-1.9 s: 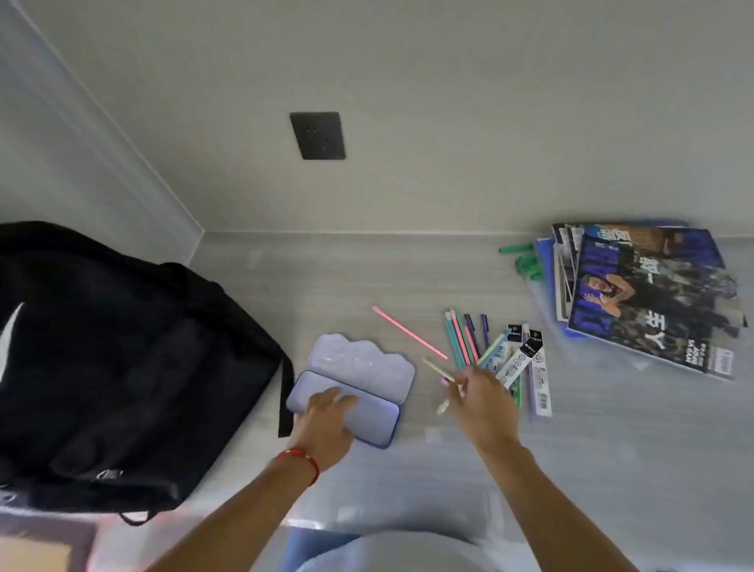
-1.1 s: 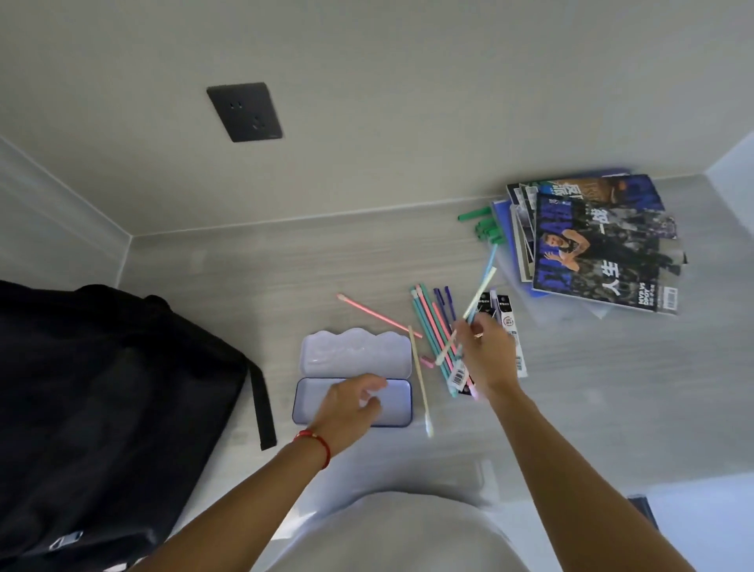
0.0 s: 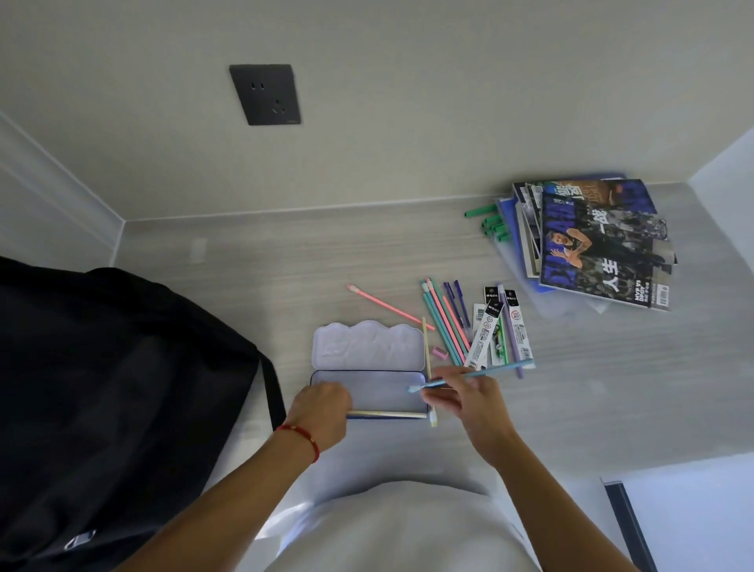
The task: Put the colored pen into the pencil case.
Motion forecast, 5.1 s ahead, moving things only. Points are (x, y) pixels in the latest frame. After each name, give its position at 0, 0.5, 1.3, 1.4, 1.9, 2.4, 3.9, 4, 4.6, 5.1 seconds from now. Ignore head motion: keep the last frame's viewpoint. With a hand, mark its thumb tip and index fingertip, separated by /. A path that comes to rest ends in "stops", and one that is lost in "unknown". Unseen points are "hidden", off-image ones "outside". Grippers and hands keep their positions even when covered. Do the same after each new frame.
light blue pen: (469, 376) (395, 393) (388, 406) (387, 406) (388, 426) stops
pale yellow pen: (426, 363) (426, 363) (426, 363) (426, 363) (429, 368) (435, 349) (384, 413) stops
pink pen: (390, 308) (390, 308) (390, 308) (390, 308) (390, 308) (390, 308) (390, 328) (386, 367) (382, 406) (382, 406)
left hand: (332, 407)/(340, 411) (343, 393)/(353, 391) (345, 401)/(350, 403) (342, 402)/(352, 406) (345, 408)/(354, 399) (337, 401)/(350, 400) (301, 395)/(314, 379) (290, 394)/(295, 374) (317, 412)/(326, 384) (324, 409)/(330, 385)
right hand: (439, 376)/(432, 378) (421, 381)/(421, 384) (420, 402)/(413, 393) (421, 399)/(415, 392) (434, 404)/(442, 402) (434, 393)/(445, 401) (437, 347)/(437, 346) (436, 370)/(437, 368) (424, 368)/(428, 369) (462, 349)/(471, 339)

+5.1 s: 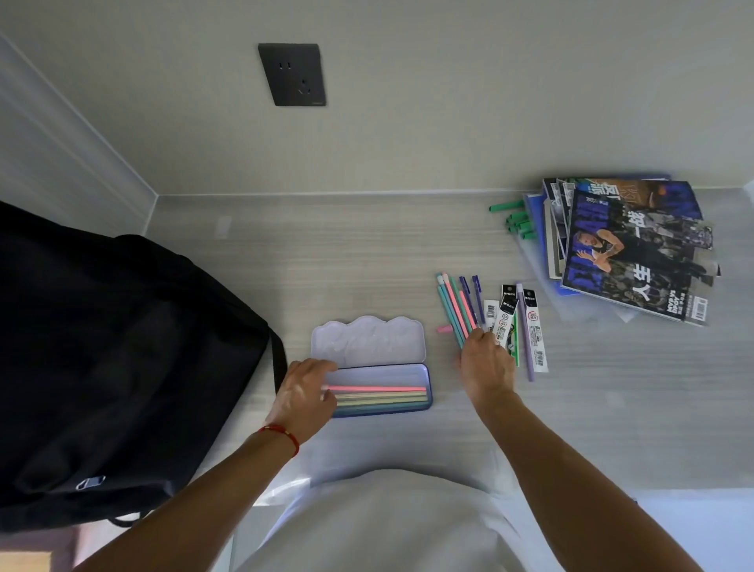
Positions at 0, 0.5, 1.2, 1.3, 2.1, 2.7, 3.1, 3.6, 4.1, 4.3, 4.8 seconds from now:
blue tin pencil case: (370, 366) (377, 369) (374, 369) (374, 369) (374, 369) (377, 369) (386, 365) stops
teal pens: (451, 313) (453, 298) (379, 391) (376, 387) (374, 381) (388, 377) stops
pink and teal pen pair: (461, 307) (461, 307) (461, 307) (461, 307) (461, 307) (461, 307) (457, 312) (413, 344) (373, 390) (380, 391) (387, 402)
left hand: (327, 390)/(335, 368) (321, 391)/(335, 368) (345, 390)/(346, 386) (340, 388)/(345, 388) (327, 397)/(328, 392) (327, 388)/(335, 382) (330, 390)/(342, 373) (342, 345)/(341, 330) (334, 365)/(350, 373) (340, 379)/(347, 396) (351, 406)/(354, 400)
right hand: (472, 345)/(483, 336) (478, 339)/(479, 336) (427, 381)/(424, 382) (419, 375)/(422, 378) (424, 375)/(419, 369) (461, 351)/(466, 341) (473, 343)/(475, 343) (439, 374)/(445, 373) (410, 385)/(414, 385) (420, 386)/(418, 383) (426, 396)/(420, 386)

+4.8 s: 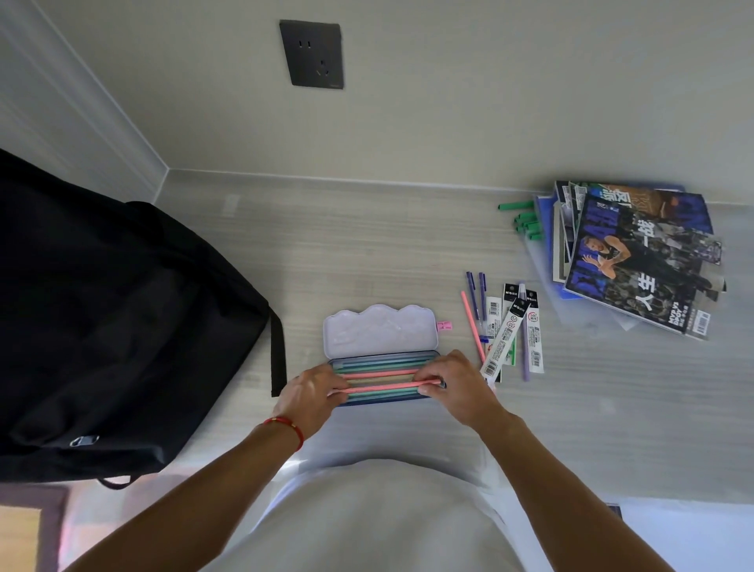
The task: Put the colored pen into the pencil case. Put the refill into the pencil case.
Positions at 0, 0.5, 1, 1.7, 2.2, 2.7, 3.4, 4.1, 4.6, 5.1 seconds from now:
pink pen: (474, 329) (474, 322) (465, 324) (378, 368) (381, 382) (389, 383) stops
light purple pen: (524, 336) (524, 336) (524, 336) (524, 336) (524, 336) (524, 320) (405, 366) (380, 377) (387, 375) (387, 375)
left hand: (344, 390)/(347, 385) (342, 387)/(349, 386) (341, 386)/(350, 382) (325, 366)/(331, 372) (343, 384)/(351, 377) (352, 369)/(363, 363) (355, 354)/(360, 330) (334, 378)/(346, 373) (338, 376)/(347, 371) (329, 371)/(338, 340)
right hand: (419, 386)/(415, 377) (446, 368)/(443, 363) (474, 351)/(480, 355) (416, 366)/(413, 365) (410, 367)/(409, 368) (526, 357)/(535, 358) (447, 375)/(447, 374) (419, 377)/(418, 374) (488, 334)/(509, 327) (479, 334)/(484, 333)

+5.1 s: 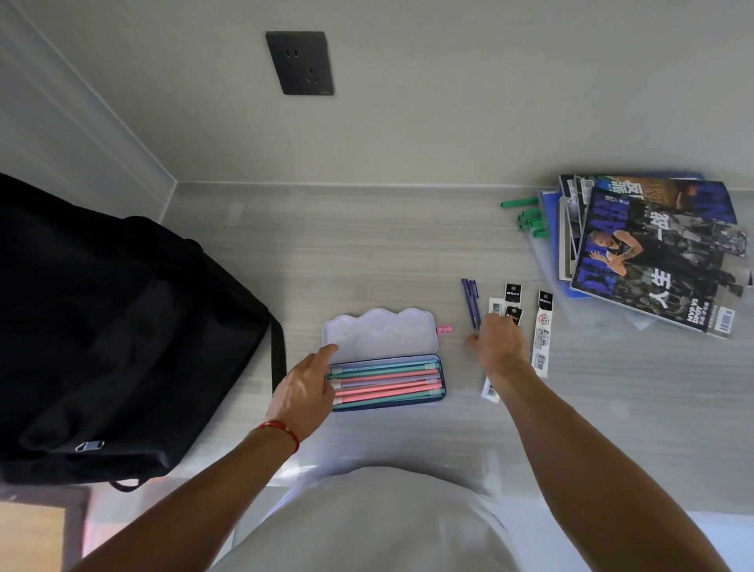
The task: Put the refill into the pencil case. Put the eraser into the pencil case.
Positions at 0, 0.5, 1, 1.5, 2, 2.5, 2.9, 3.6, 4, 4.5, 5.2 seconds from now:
two dark blue pens: (472, 305) (446, 306) (381, 382) (375, 367) (381, 367) (399, 363) stops
bunch of white refill packets: (504, 314) (504, 314) (504, 314) (504, 314) (504, 314) (504, 314) (502, 332) (507, 359) (412, 377) (372, 374) (349, 370)
left hand: (325, 377)/(334, 345) (346, 364)/(350, 330) (353, 371)/(363, 371) (334, 367)/(345, 366) (334, 369)/(339, 364) (345, 366)/(349, 360) (361, 361)/(372, 350) (431, 348)/(429, 356) (374, 363)/(365, 360) (337, 369)/(346, 370) (345, 378)/(351, 363)
right hand: (481, 336)/(486, 335) (461, 337)/(466, 336) (408, 387)/(415, 391) (395, 365)/(397, 363) (415, 371)/(416, 362) (457, 355)/(458, 345) (494, 353)/(514, 340) (438, 372)/(436, 372) (397, 394)/(398, 376) (424, 373)/(425, 375) (426, 367)/(431, 354)

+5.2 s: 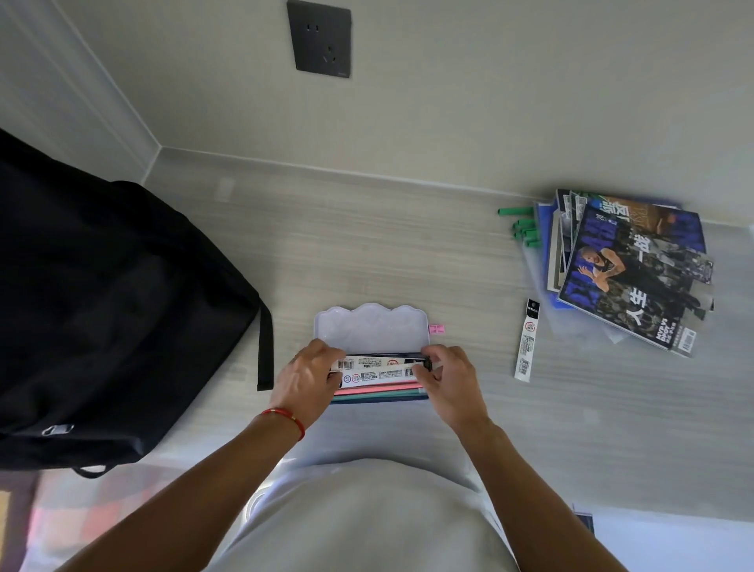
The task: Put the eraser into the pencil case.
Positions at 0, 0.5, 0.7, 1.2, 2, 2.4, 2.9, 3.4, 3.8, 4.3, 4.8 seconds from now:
single white refill packet: (527, 340) (527, 340) (527, 340) (501, 331) (358, 380) (368, 377) (375, 375) stops
small pink eraser: (437, 329) (437, 329) (437, 329) (437, 329) (437, 329) (437, 329) (437, 329) (443, 349) (425, 361) stops
left hand: (336, 372)/(343, 356) (339, 376)/(344, 362) (347, 374)/(348, 354) (341, 364)/(352, 350) (302, 367)/(319, 358) (318, 382)/(330, 364) (326, 375)/(337, 356) (319, 368)/(331, 347) (323, 364)/(336, 341) (320, 365)/(332, 344) (321, 349)/(320, 315)
right hand: (418, 366)/(422, 353) (412, 374)/(410, 361) (464, 356)/(467, 345) (509, 378)/(503, 366) (394, 382)/(384, 380) (412, 358)/(407, 351) (455, 360)/(452, 358) (439, 356)/(438, 342) (424, 373)/(423, 352) (433, 370)/(430, 354) (433, 335)/(429, 313)

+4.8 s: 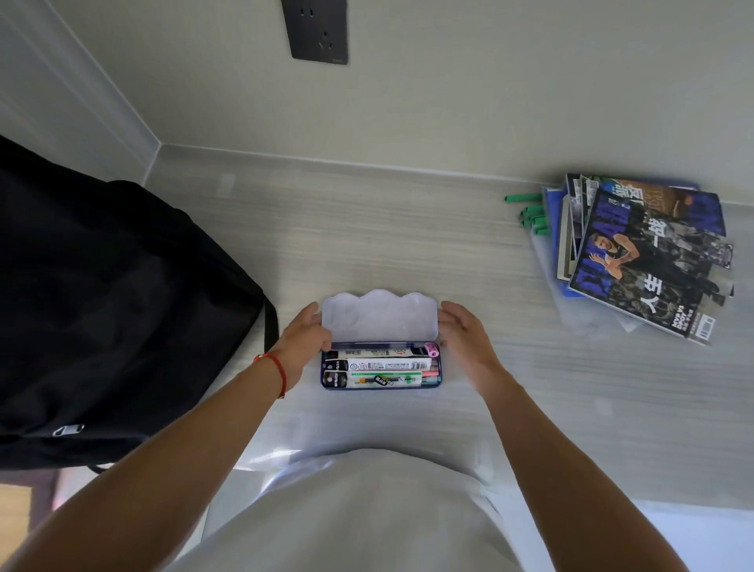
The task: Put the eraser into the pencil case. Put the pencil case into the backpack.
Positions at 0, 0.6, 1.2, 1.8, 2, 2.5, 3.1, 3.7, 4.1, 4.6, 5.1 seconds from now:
blue tin pencil case: (381, 341) (385, 359) (383, 361) (382, 362) (383, 360) (382, 361) (383, 361) (399, 344) (411, 342) stops
left hand: (327, 345)/(324, 309) (322, 349)/(334, 345) (326, 369)/(324, 363) (327, 372)/(326, 365) (337, 373)/(329, 367) (334, 376)/(325, 370) (333, 374)/(327, 371) (331, 370)/(335, 358) (238, 395)/(252, 361) outside outside
right hand: (439, 327)/(435, 306) (460, 353)/(445, 349) (439, 369)/(440, 375) (437, 369)/(439, 373) (418, 371)/(432, 378) (421, 372)/(432, 381) (420, 374)/(441, 377) (456, 345)/(459, 336) (344, 344)/(336, 345) outside outside

